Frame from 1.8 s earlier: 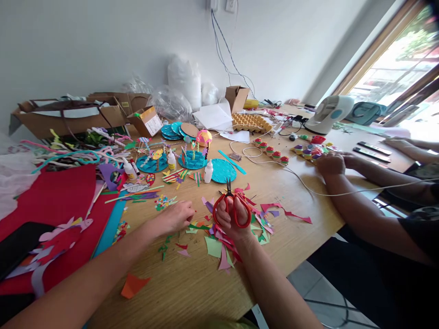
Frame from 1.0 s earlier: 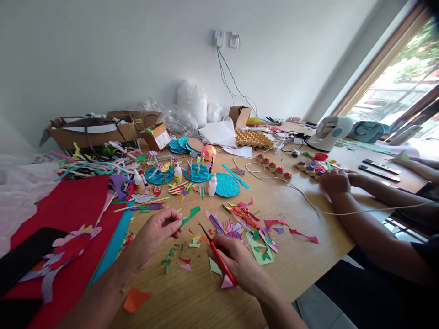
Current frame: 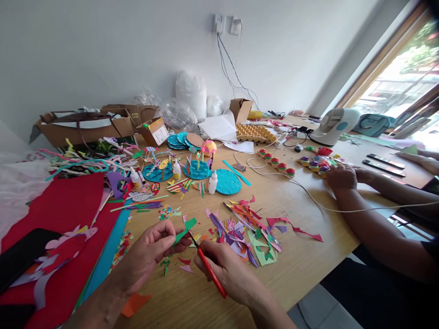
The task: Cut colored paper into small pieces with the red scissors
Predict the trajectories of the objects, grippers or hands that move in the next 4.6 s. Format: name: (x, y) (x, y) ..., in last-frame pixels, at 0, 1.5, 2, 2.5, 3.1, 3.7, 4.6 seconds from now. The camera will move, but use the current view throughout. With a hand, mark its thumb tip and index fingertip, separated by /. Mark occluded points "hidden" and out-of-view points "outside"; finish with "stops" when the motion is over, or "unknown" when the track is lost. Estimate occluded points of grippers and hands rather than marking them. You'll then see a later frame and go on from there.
red-handled scissors: (205, 261) (204, 269) (213, 258) (203, 224) (198, 235) (192, 257) (193, 258)
green paper strip: (185, 229) (190, 237) (186, 234) (188, 234) (176, 226) stops
left hand: (179, 236)/(173, 243) (191, 239)/(186, 243) (190, 235)/(185, 235) (187, 233)/(188, 233) (181, 227)/(181, 232) (182, 226)/(181, 228) (182, 226)/(182, 228)
right hand: (195, 256)/(206, 270) (194, 262)/(205, 275) (199, 253)/(210, 263) (190, 235)/(197, 228) (187, 237)/(194, 237) (185, 251)/(193, 260) (185, 249)/(192, 260)

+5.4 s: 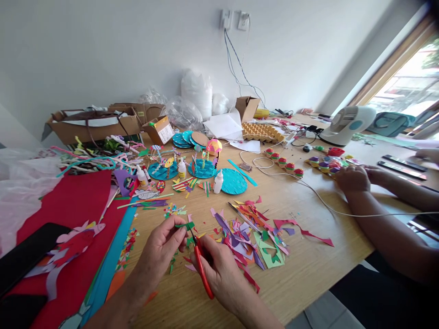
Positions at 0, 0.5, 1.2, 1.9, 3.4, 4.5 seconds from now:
red-handled scissors: (200, 259) (200, 259) (209, 225) (207, 222) (202, 259) (215, 250)
left hand: (188, 229)/(189, 233) (189, 228)/(190, 232) (189, 229)/(189, 237) (193, 237)/(193, 237) (194, 232)/(189, 240) (196, 229)/(194, 232)
right hand: (194, 252)/(201, 263) (193, 254)/(201, 265) (194, 237)/(202, 230) (194, 231)/(199, 225) (198, 254)/(207, 262) (207, 242)/(215, 254)

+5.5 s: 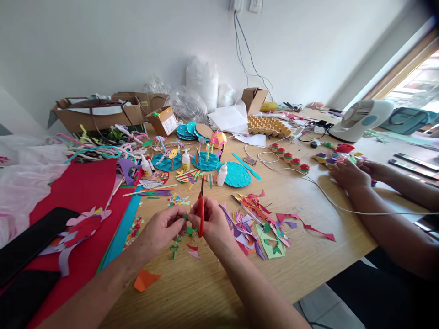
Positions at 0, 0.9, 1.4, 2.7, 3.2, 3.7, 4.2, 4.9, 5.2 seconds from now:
red-handled scissors: (201, 207) (195, 242) (193, 245) (192, 250) (192, 253) (192, 255) stops
green paper strip: (186, 217) (182, 214) (181, 217) (174, 221) (177, 225) stops
left hand: (186, 221)/(188, 226) (182, 215)/(182, 222) (183, 219)/(181, 226) (175, 221)/(174, 225) (178, 225)/(176, 233) (176, 226)/(174, 231) (176, 226)/(177, 230) (175, 226)/(175, 229) (173, 226)/(172, 231)
right hand: (186, 217)/(194, 211) (192, 239)/(196, 246) (192, 241)/(200, 249) (190, 247)/(201, 256) (189, 248)/(199, 256) (191, 250)/(199, 259) (189, 249)/(199, 259) (190, 251)/(199, 262) (190, 254)/(200, 265)

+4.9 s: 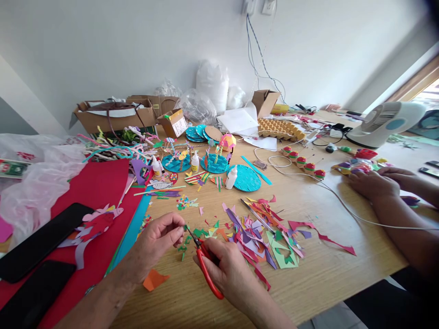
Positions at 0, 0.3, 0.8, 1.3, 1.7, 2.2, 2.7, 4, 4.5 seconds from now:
red-handled scissors: (202, 260) (202, 261) (212, 256) (226, 251) (239, 244) (234, 247) (228, 230) (218, 223) (217, 222)
green paper strip: (185, 228) (184, 229) (179, 208) hidden hidden hidden hidden hidden hidden
small green paper scrap: (200, 233) (200, 233) (200, 233) (200, 233) (200, 233) (203, 231) (186, 221) (209, 227) (206, 227)
left hand: (185, 228)/(185, 231) (183, 228)/(183, 233) (176, 212)/(177, 218) (176, 205)/(178, 208) (193, 227)/(199, 229) (195, 230)/(196, 232) (194, 225)/(195, 225) (206, 229)/(204, 230) (199, 224)/(198, 231)
right hand: (200, 255)/(209, 267) (199, 257)/(209, 269) (208, 253)/(216, 265) (219, 242)/(228, 256) (228, 236)/(239, 250) (226, 240)/(237, 253) (213, 237)/(221, 236) (205, 231)/(210, 227) (203, 231)/(210, 226)

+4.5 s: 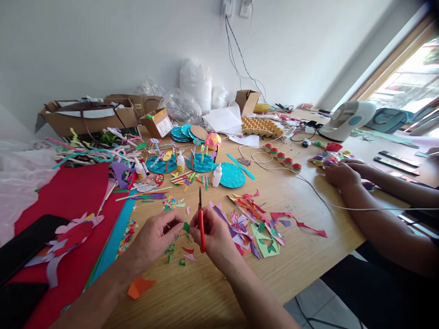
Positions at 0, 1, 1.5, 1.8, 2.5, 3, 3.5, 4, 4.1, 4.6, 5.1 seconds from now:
red-handled scissors: (201, 220) (208, 261) (217, 270) (216, 263) (208, 221) (198, 248) (197, 249) (198, 251) stops
small green paper scrap: (186, 227) (195, 226) (200, 235) (194, 231) (188, 224) (180, 218) (183, 221) (183, 224) (182, 224) (179, 225) (178, 226)
left hand: (184, 224)/(183, 231) (196, 229)/(195, 236) (205, 237)/(198, 244) (197, 236)/(192, 237) (190, 227)/(189, 238) (182, 220)/(183, 231) (183, 225)/(182, 236) (181, 225)/(182, 234) (180, 226)/(181, 233) stops
right hand: (188, 230)/(195, 225) (202, 253)/(209, 265) (210, 262)/(219, 277) (206, 256)/(217, 266) (192, 226)/(199, 224) (192, 243)/(202, 250) (192, 246)/(202, 253) (193, 246)/(205, 254) (193, 247)/(205, 255) (193, 250)/(205, 258) (192, 250)/(202, 258)

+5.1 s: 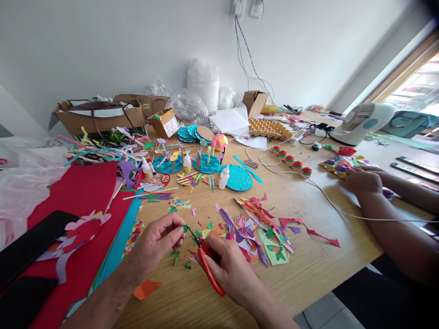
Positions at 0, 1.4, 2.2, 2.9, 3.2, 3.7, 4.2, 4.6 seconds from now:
red-handled scissors: (204, 259) (205, 262) (204, 263) (203, 264) (203, 264) (202, 264) (202, 268) (202, 268)
small green paper scrap: (186, 228) (187, 231) (188, 233) (184, 235) (182, 236) (182, 235) (184, 238) (181, 238)
left hand: (185, 229)/(186, 236) (186, 231)/(184, 236) (188, 237)/(187, 245) (186, 238)/(182, 245) (183, 236)/(180, 244) (185, 236)/(182, 244) (184, 242)/(183, 250) (183, 240)/(180, 248)
right hand: (199, 254)/(210, 263) (200, 257)/(213, 266) (198, 258)/(210, 266) (199, 261)/(212, 269) (199, 263)/(211, 271) stops

